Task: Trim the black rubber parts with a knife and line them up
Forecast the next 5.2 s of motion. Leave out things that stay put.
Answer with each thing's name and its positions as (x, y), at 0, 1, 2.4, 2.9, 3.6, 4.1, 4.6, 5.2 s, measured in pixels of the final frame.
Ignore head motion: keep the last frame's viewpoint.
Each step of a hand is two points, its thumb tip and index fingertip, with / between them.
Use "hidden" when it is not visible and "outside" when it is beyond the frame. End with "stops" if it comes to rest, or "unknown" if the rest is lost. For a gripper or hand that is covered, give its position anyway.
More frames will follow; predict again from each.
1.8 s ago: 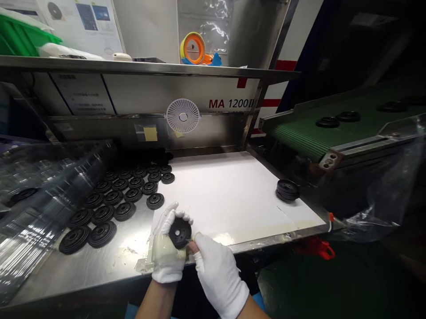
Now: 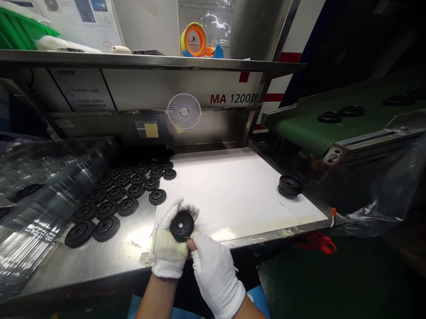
utility knife: (189, 238) (191, 240) (235, 227) (269, 201) (303, 174) (221, 210) (202, 227) (201, 227)
black rubber disc: (182, 226) (183, 228) (181, 226) (182, 226) (160, 197) (144, 210) stops
black rubber disc: (290, 183) (290, 183) (290, 183) (290, 183) (300, 182) (213, 228) (188, 229) (186, 230)
left hand: (177, 210)/(179, 201) (179, 210)/(180, 202) (177, 208)/(178, 202) (178, 206)/(181, 200) (165, 206)/(160, 187) (205, 205)/(212, 202) (187, 216)/(188, 201) (186, 210)/(186, 205)
right hand: (195, 240)/(195, 249) (196, 242)/(196, 252) (225, 228)/(228, 222) unknown

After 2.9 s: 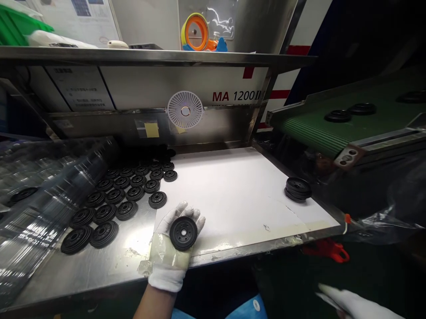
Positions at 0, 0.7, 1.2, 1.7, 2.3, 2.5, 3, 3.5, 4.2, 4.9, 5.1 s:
utility knife: (277, 206) (314, 176) (226, 217) (204, 235) (204, 234) (206, 238) (200, 246) (199, 245) (197, 247) (201, 264) (219, 279)
black rubber disc: (183, 233) (161, 201) (144, 214) stops
black rubber disc: (298, 185) (317, 187) (217, 240) (190, 239) (187, 240) (190, 240) (189, 236) (186, 235) (186, 236) (195, 253) (208, 281)
left hand: (179, 212)/(183, 205) (165, 210)/(161, 191) (208, 211)/(216, 207) (188, 222)/(190, 206) (188, 216)/(188, 211) (189, 217)/(189, 211) (186, 214)/(184, 209) (182, 214)/(182, 209) (182, 214)/(181, 210) (188, 227)/(186, 215) (201, 248)/(205, 223)

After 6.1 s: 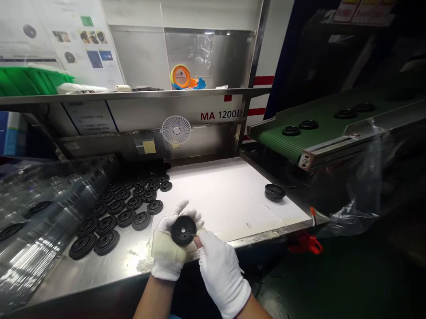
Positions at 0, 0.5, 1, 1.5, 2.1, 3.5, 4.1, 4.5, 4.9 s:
utility knife: (196, 236) (192, 232) (194, 231) (193, 232) (196, 228) hidden (278, 134) (278, 123) (226, 198)
black rubber disc: (183, 230) (181, 224) (181, 225) (182, 223) (184, 219) (197, 212) (179, 213) (178, 209) (177, 215)
black rubber disc: (291, 130) (291, 130) (291, 130) (291, 130) (291, 130) (291, 130) (264, 164) (249, 184) (229, 210)
left hand: (180, 214)/(186, 202) (179, 209)/(184, 200) (179, 210)/(185, 200) (179, 210)/(185, 201) (179, 206)/(182, 199) (191, 202)/(189, 193) (173, 199)/(177, 194) (173, 196)/(175, 191) (172, 201)/(173, 196)

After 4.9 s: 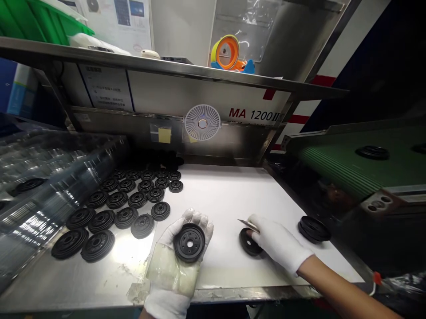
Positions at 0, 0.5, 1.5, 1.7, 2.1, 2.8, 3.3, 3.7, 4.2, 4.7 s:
utility knife: (250, 225) (225, 255) outside (262, 304) (248, 290) (245, 283) (243, 283) (242, 283) (252, 288) (262, 300)
black rubber disc: (190, 243) (188, 250) (185, 272) (184, 276) (187, 284) (190, 285) (189, 286) (189, 286) (195, 281) (198, 291)
left hand: (186, 220)/(188, 212) (178, 225)/(184, 214) (186, 275)/(187, 233) (187, 259)/(192, 236) (189, 251)/(195, 244) (193, 253)/(201, 248) (190, 252)/(200, 250) (190, 256)/(198, 247) (201, 276)/(202, 263) (210, 289)/(216, 272)
right hand: (254, 229)/(252, 229) (228, 259)/(223, 267) (244, 276)/(234, 260) (218, 284)/(211, 277) (208, 276)/(208, 280) (205, 274)/(208, 296) (205, 274)/(207, 296) (206, 274)/(208, 294) (225, 281)/(227, 286) (220, 290)/(227, 291)

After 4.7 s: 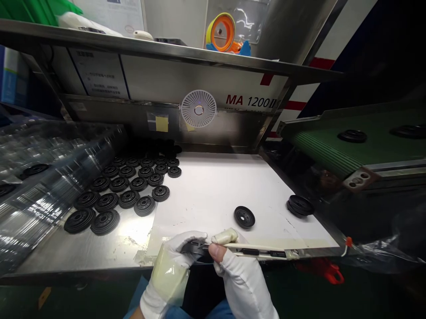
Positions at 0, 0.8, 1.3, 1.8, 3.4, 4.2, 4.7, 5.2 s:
utility knife: (248, 251) (245, 245) (313, 273) (259, 204) (236, 208) (203, 231) (201, 234) (201, 233)
black rubber disc: (195, 249) (199, 263) (190, 216) hidden hidden (177, 175) stops
black rubber disc: (244, 216) (244, 216) (244, 216) (250, 221) (224, 221) (186, 231) stops
left hand: (206, 247)/(211, 235) (216, 263)/(229, 256) (190, 220)/(202, 203) unknown
right hand: (213, 245)/(220, 247) (215, 258)/(219, 258) (272, 244)/(265, 245) (253, 212)/(253, 194) (229, 210)/(224, 210) (208, 235)/(206, 238) (205, 239)/(203, 246) (204, 238)/(202, 245)

